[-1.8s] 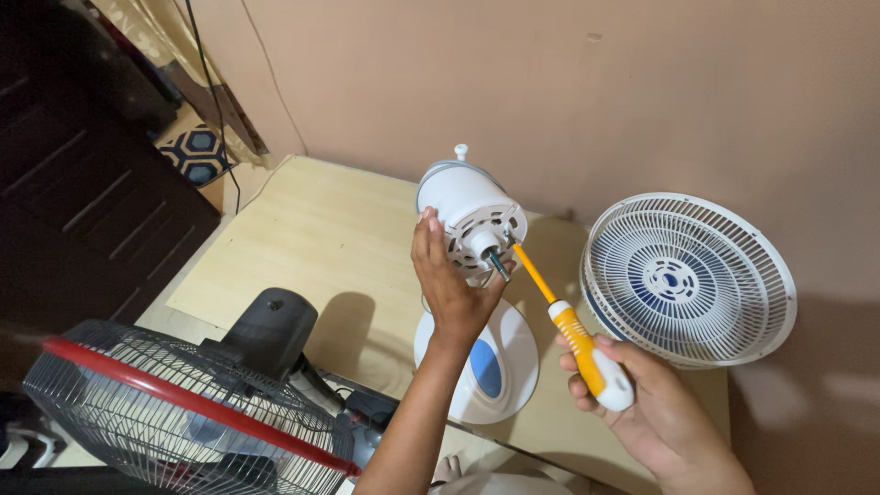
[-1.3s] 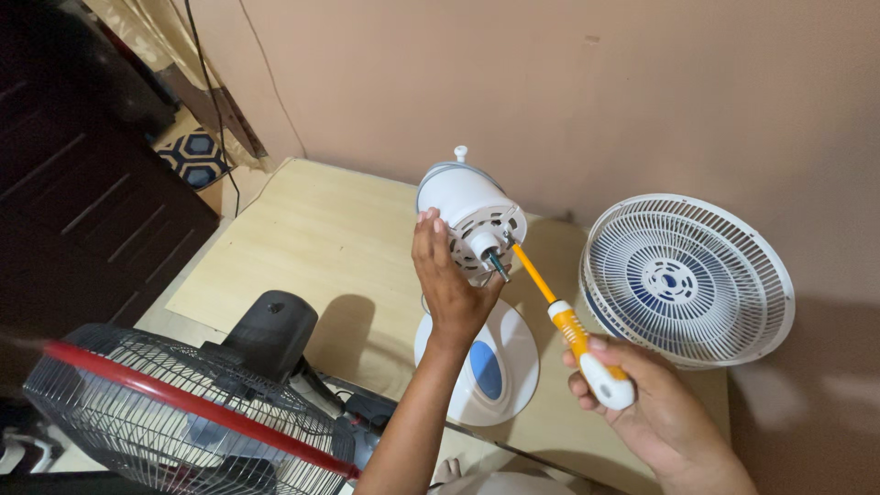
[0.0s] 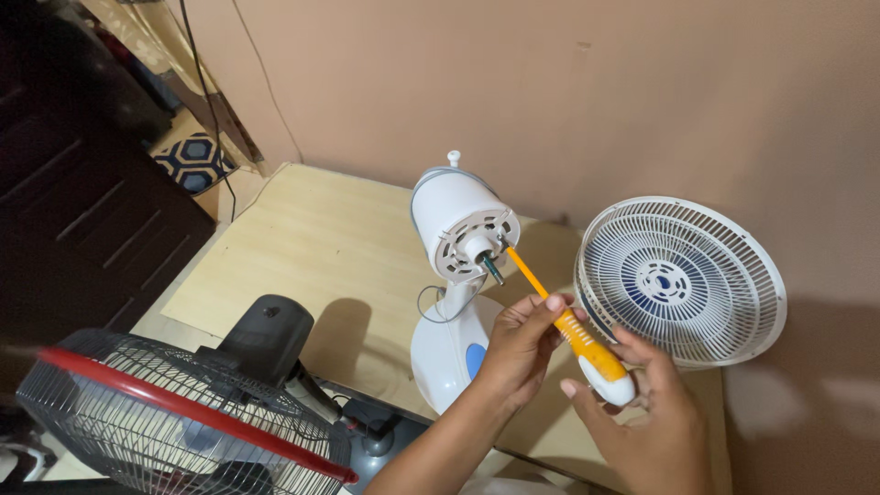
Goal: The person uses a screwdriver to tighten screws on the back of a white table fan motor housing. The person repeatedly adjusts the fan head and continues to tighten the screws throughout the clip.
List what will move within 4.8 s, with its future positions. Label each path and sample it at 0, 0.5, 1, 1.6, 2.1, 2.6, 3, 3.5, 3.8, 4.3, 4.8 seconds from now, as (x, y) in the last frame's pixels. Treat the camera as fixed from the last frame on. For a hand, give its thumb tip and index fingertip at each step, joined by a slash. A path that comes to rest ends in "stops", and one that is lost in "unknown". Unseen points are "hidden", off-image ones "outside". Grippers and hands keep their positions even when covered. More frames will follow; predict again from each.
orange and white screwdriver: (571, 326) (564, 329) (562, 328) (565, 330) (562, 329) (567, 330) (562, 332) (567, 335) (565, 332) (614, 379) (706, 435)
left hand: (555, 302)/(568, 304) (551, 328)/(575, 299) (562, 323)/(553, 318) (570, 334)/(572, 319) (557, 335)/(582, 298) (571, 331)/(572, 320) (569, 329)/(579, 305) (576, 324)/(580, 303) (543, 315)/(572, 295) (543, 341)/(567, 328) (587, 386)/(593, 373)
right hand: (572, 385)/(619, 330) (620, 366)/(593, 400) (572, 395)/(607, 351) (586, 401)/(619, 366) (616, 379)/(593, 397) (569, 401)/(621, 349) (600, 375)/(592, 403) (582, 392)/(601, 351) (615, 355)/(567, 377) (642, 421)/(614, 427) (722, 484)/(705, 479)

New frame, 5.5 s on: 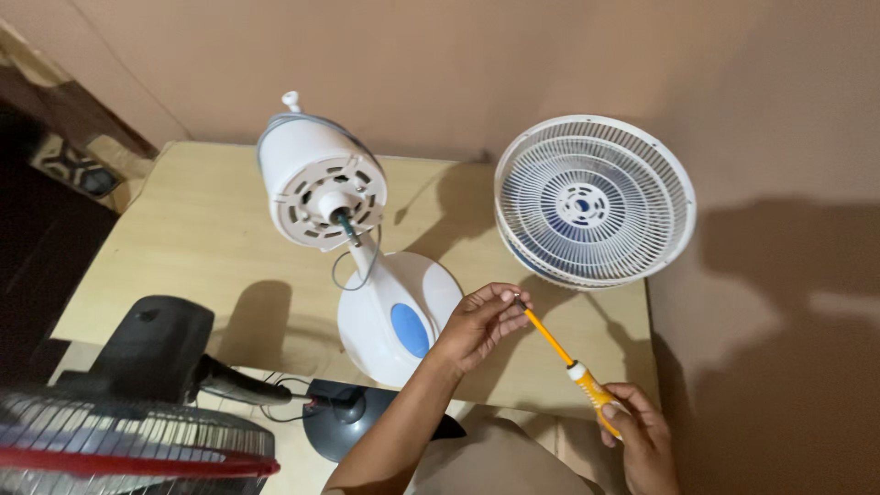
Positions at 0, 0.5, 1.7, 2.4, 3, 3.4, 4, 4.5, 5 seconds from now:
orange and white screwdriver: (576, 371) (567, 378) (369, 341) (349, 331) (338, 328) (364, 319) (353, 315) (350, 310) (355, 308)
small metal screw: (520, 302) (487, 315) (324, 234) (317, 227) (318, 225) hidden hidden hidden hidden
left hand: (506, 295)/(516, 294) (475, 310)/(486, 307) (319, 246)/(334, 236) (312, 235)/(326, 230) (312, 236)/(329, 231) (286, 242)/(293, 220) (305, 232)/(307, 203) (299, 224)/(304, 201) (295, 224)/(299, 203)
right hand: (607, 406)/(600, 393) (602, 412)/(595, 394) (377, 398)/(401, 361) (356, 389)/(378, 352) (344, 385)/(369, 350) (385, 364)/(393, 334) (391, 346)/(358, 356) (374, 351)/(367, 342) (356, 355)/(372, 329)

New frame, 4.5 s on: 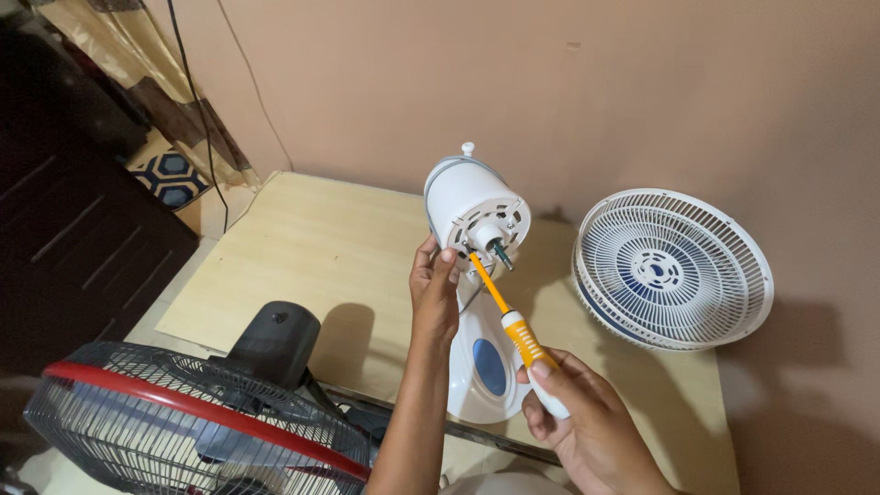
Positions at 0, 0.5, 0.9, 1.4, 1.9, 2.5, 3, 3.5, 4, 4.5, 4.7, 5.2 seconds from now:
orange and white screwdriver: (517, 330) (514, 329) (502, 335) (501, 338) (502, 338) (484, 343) (475, 346) (467, 346) (467, 342) (466, 338) (462, 339) (470, 341)
left hand: (448, 253)/(441, 234) (445, 253)/(438, 235) (444, 251)/(441, 233) (444, 254)/(439, 235) (479, 330)/(513, 313) (475, 320)/(504, 317) (469, 331)/(489, 331) (451, 338)/(501, 319) (461, 324)/(476, 330) (448, 323)/(484, 315) (457, 321)/(475, 328) (457, 328)/(495, 315)
right hand: (545, 368)/(526, 360) (523, 370)/(520, 351) (547, 360)/(494, 366) (539, 358)/(509, 366) (531, 364)/(499, 366) (509, 396)/(484, 392) (502, 402)/(482, 397) (498, 393)/(450, 399) (490, 407)/(474, 400) (506, 393)/(449, 391) (489, 407)/(462, 387) (497, 401)/(443, 386)

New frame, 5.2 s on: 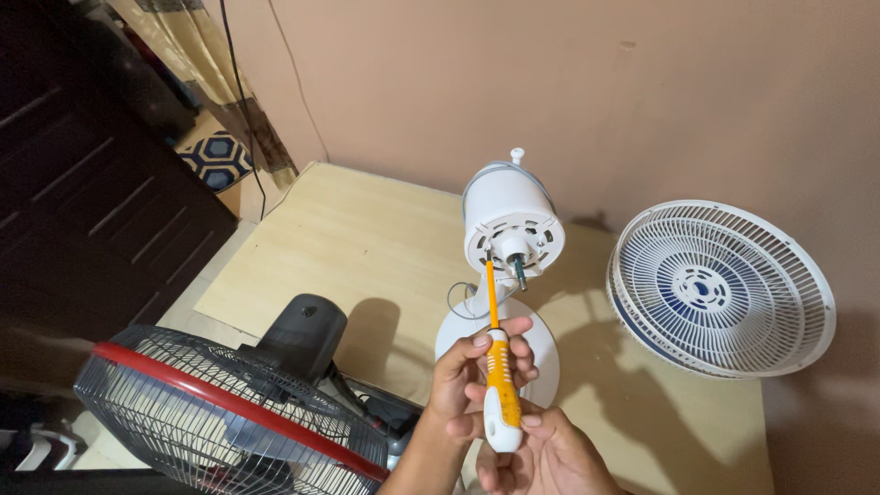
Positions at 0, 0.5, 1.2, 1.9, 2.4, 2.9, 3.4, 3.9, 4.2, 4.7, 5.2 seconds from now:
orange and white screwdriver: (498, 351) (503, 356) (523, 374) (732, 482) outside (716, 480) (636, 451) (616, 451) (626, 459) (623, 453) (607, 458)
small metal screw: hidden hidden hidden hidden hidden hidden (587, 371) (553, 370) (545, 378) (539, 368) (529, 371)
left hand: (486, 336)/(525, 325) (504, 336)/(512, 349) (528, 376)/(522, 368) (619, 411)/(605, 384) (645, 398)/(647, 382) (653, 377)/(658, 378) (580, 359)/(586, 361) (543, 357)/(551, 362) (542, 364)/(551, 369) (529, 357)/(538, 360) (520, 360)/(530, 367)
right hand: (524, 415)/(467, 394) (514, 414)/(490, 399) (568, 395)/(507, 418) outside outside outside (651, 483)/(644, 464) (630, 485)/(625, 464) (633, 490)/(628, 460) (631, 476)/(638, 448) (620, 492)/(617, 474)

